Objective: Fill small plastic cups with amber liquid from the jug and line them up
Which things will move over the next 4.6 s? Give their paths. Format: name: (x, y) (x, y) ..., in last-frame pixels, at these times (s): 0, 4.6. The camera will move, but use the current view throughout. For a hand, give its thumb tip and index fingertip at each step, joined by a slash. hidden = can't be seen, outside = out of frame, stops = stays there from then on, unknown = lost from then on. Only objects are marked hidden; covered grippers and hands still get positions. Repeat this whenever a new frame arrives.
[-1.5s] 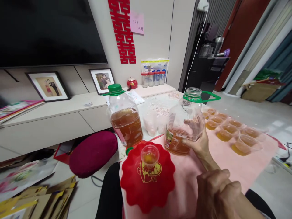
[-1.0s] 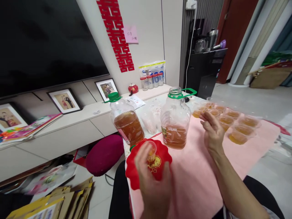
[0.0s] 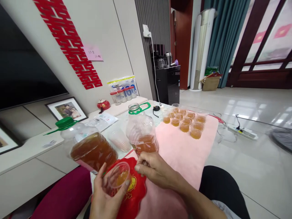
right hand: (133, 169)/(140, 171) (160, 132)/(160, 136)

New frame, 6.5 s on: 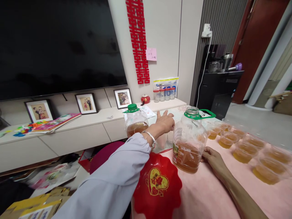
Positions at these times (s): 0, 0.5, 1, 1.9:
left hand: (172, 130)/(173, 128) (173, 132)/(173, 130) (174, 127)/(174, 127) (154, 168)/(155, 170)

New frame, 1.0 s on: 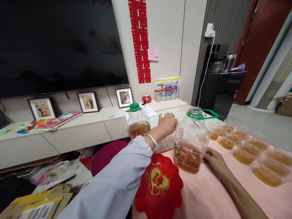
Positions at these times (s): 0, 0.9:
left hand: (175, 127)/(175, 127) (155, 168)/(156, 170)

